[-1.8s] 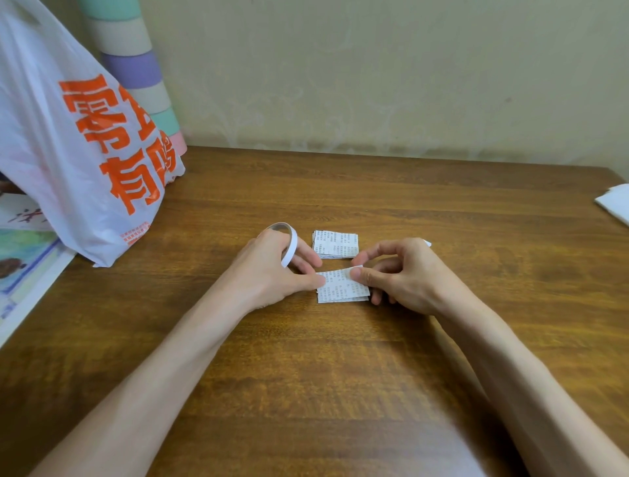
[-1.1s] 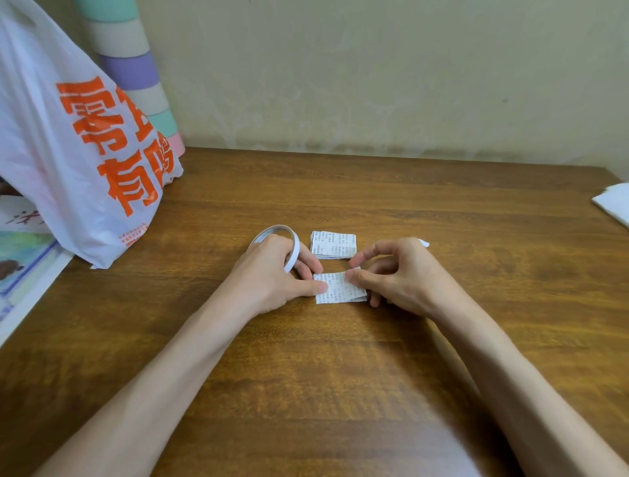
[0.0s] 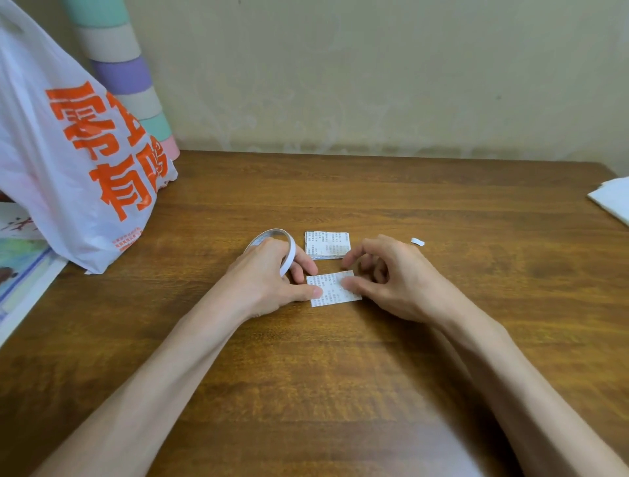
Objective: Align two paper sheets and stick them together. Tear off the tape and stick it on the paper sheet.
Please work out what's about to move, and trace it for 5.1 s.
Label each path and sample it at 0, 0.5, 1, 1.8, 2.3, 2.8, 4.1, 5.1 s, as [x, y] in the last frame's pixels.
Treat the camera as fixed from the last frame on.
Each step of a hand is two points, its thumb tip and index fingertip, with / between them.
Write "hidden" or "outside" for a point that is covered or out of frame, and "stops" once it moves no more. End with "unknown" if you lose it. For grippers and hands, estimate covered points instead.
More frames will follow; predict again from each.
white tape roll: [271, 252] [278, 247] [283, 233] [288, 237] [278, 233] [286, 235] [280, 231] [319, 219]
pair of small printed paper sheets: [334, 288] [324, 265] [333, 240] [333, 242] [331, 239] [340, 239] [384, 216] [381, 225]
left hand: [326, 290]/[316, 271] [328, 265]/[319, 260] [328, 238]/[319, 262] [318, 233]/[302, 264] [321, 228]/[311, 257] [326, 235]/[325, 244] [322, 239]/[341, 257] [331, 237]/[341, 243]
right hand: [341, 281]/[347, 268] [339, 258]/[349, 258] [338, 240]/[336, 247] [344, 233]/[340, 258] [339, 239]/[344, 261] [341, 237]/[338, 242] [404, 214]/[402, 216] [349, 229]/[342, 202]

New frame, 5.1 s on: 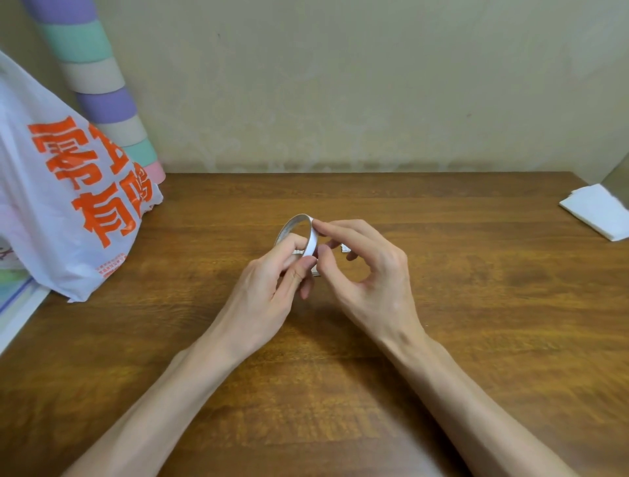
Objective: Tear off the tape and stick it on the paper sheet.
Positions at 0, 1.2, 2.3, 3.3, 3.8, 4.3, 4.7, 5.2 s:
white tape roll: [298, 239] [294, 250] [306, 257] [260, 256] [233, 252] stops
small piece of double-sided tape: hidden hidden [314, 221] [314, 244] [295, 233] stops
left hand: [310, 256]/[321, 262] [301, 250]/[310, 264] [297, 234]/[308, 265] [293, 231]/[298, 272] [298, 238]/[302, 247] [295, 235]/[302, 240] stops
right hand: [327, 248]/[319, 222] [321, 254]/[322, 232] [321, 241]/[315, 224] [324, 247]/[319, 249] [322, 242]/[301, 235] [325, 240]/[299, 253] [322, 240]/[296, 240] [325, 238]/[299, 256]

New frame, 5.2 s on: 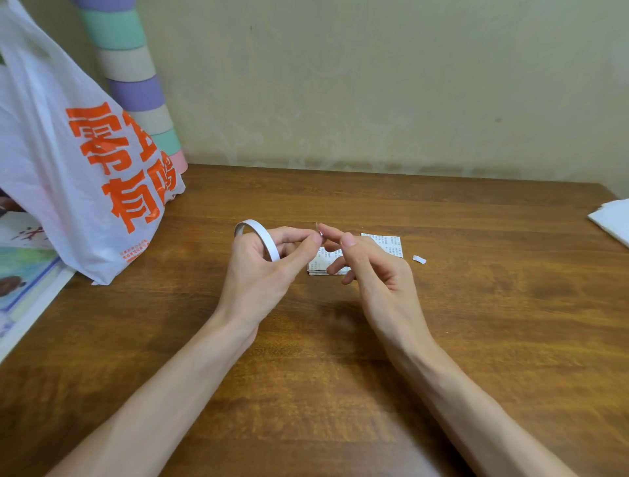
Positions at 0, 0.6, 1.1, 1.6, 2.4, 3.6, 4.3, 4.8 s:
right hand: [350, 237]/[322, 254] [345, 234]/[327, 255] [342, 237]/[317, 232] [344, 233]/[316, 240] [342, 231]/[322, 252] [340, 234]/[326, 248] [346, 231]/[316, 241] [341, 235]/[327, 250]

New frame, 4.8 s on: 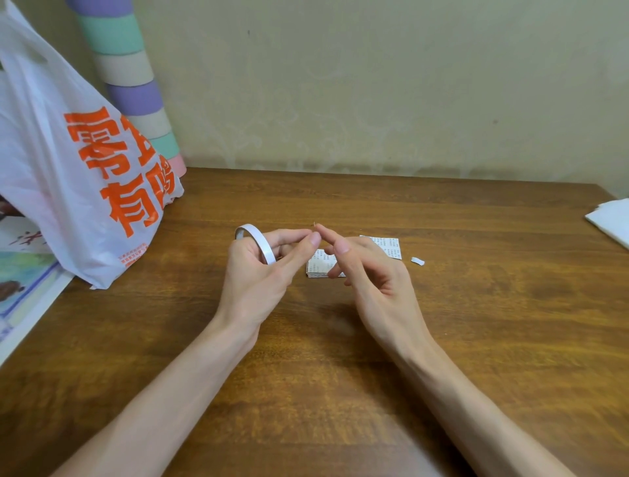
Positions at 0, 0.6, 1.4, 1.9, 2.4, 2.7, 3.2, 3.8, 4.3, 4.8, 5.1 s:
small piece of double-sided tape: [314, 228] [314, 232] [330, 242] [338, 254] [339, 253] [337, 255] [340, 250] [323, 235] stops
left hand: [314, 234]/[319, 233] [313, 239]/[316, 241] [321, 240]/[327, 242] [319, 242]/[324, 242] [322, 241]/[325, 245] [324, 244]/[328, 249] [334, 251]/[330, 258] [321, 242]/[325, 244] stops
right hand: [339, 237]/[325, 253] [340, 238]/[324, 255] [337, 258]/[334, 244] [345, 258]/[338, 257] [345, 255]/[339, 256] [345, 255]/[340, 258] [347, 254]/[339, 253] [343, 259]/[329, 238] [338, 261]/[326, 233] stops

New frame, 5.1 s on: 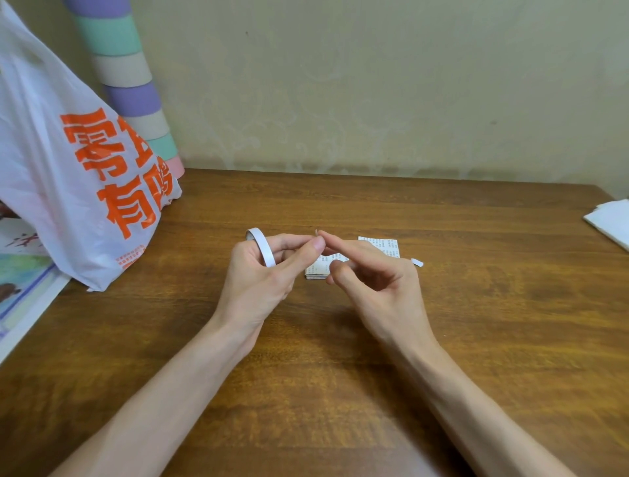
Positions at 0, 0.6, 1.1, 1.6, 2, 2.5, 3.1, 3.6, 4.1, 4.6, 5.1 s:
white tape roll: [260, 249] [261, 249] [257, 250] [260, 251] [259, 251] [258, 251] [260, 251] [272, 257] [271, 259] [265, 256] [256, 256]
small piece of double-sided tape: [317, 234] [315, 229] [313, 229] [315, 231] [315, 232] [316, 238] [331, 244] [342, 229] [417, 231] [374, 234] [332, 246]
white tape backing scrap: hidden hidden hidden hidden hidden [318, 249] [321, 254] [333, 255] [420, 254] [418, 257] [416, 260]
left hand: [319, 239]/[325, 241] [314, 238]/[325, 235] [317, 240]/[323, 241] [311, 241]/[317, 236] [311, 240]/[319, 239] [314, 247]/[317, 251] [315, 260]/[311, 269] [325, 257]/[328, 267] [319, 257]/[330, 266] [311, 252]/[322, 260] [301, 251]/[313, 254]
right hand: [334, 266]/[322, 234] [335, 268]/[319, 230] [337, 272]/[317, 232] [338, 272]/[316, 232] [340, 272]/[319, 234] [338, 269]/[320, 241] [356, 255]/[335, 253] [340, 258]/[346, 232] [429, 249]/[416, 231] [378, 260]/[372, 237] [335, 270]/[333, 246]

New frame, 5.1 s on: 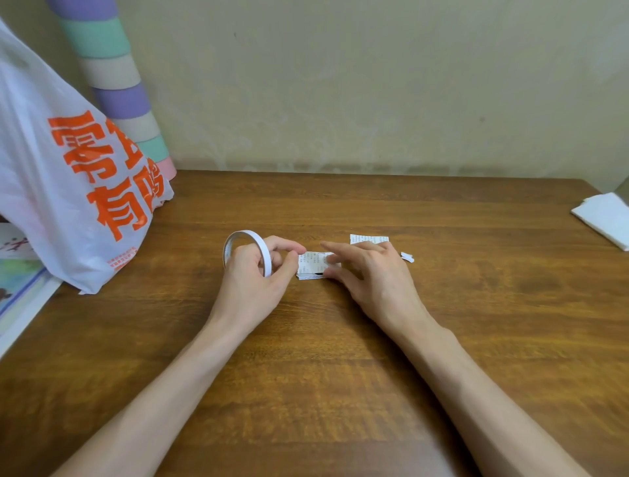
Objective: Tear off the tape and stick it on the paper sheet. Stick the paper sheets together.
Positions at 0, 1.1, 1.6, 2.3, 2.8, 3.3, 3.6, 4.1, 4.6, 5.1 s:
white tape roll: [248, 255] [252, 262] [252, 262] [253, 251] [239, 246] [240, 246] [239, 245] [236, 245] [238, 243] [253, 250]
small printed paper sheet: [318, 263] [325, 297] stops
small piece of double-sided tape: [323, 244] [330, 254] [330, 258] [318, 252] [310, 245] [309, 243] [308, 241] [306, 240] [310, 237] [322, 254]
left hand: [292, 250]/[304, 252] [311, 281]/[307, 284] [311, 293]/[307, 285] [315, 260]/[318, 251] [308, 250]/[304, 248] [305, 250]/[306, 243] [304, 248]/[304, 242] [300, 244]/[300, 244] [301, 241]/[301, 240] [314, 255]/[315, 252]
right hand: [327, 267]/[324, 244] [337, 283]/[330, 255] [337, 290]/[331, 262] [329, 282]/[319, 263] [325, 285]/[310, 251] [323, 286]/[308, 249] [322, 286]/[307, 247] [321, 288]/[305, 246] [306, 282]/[322, 219] [330, 255]/[329, 253]

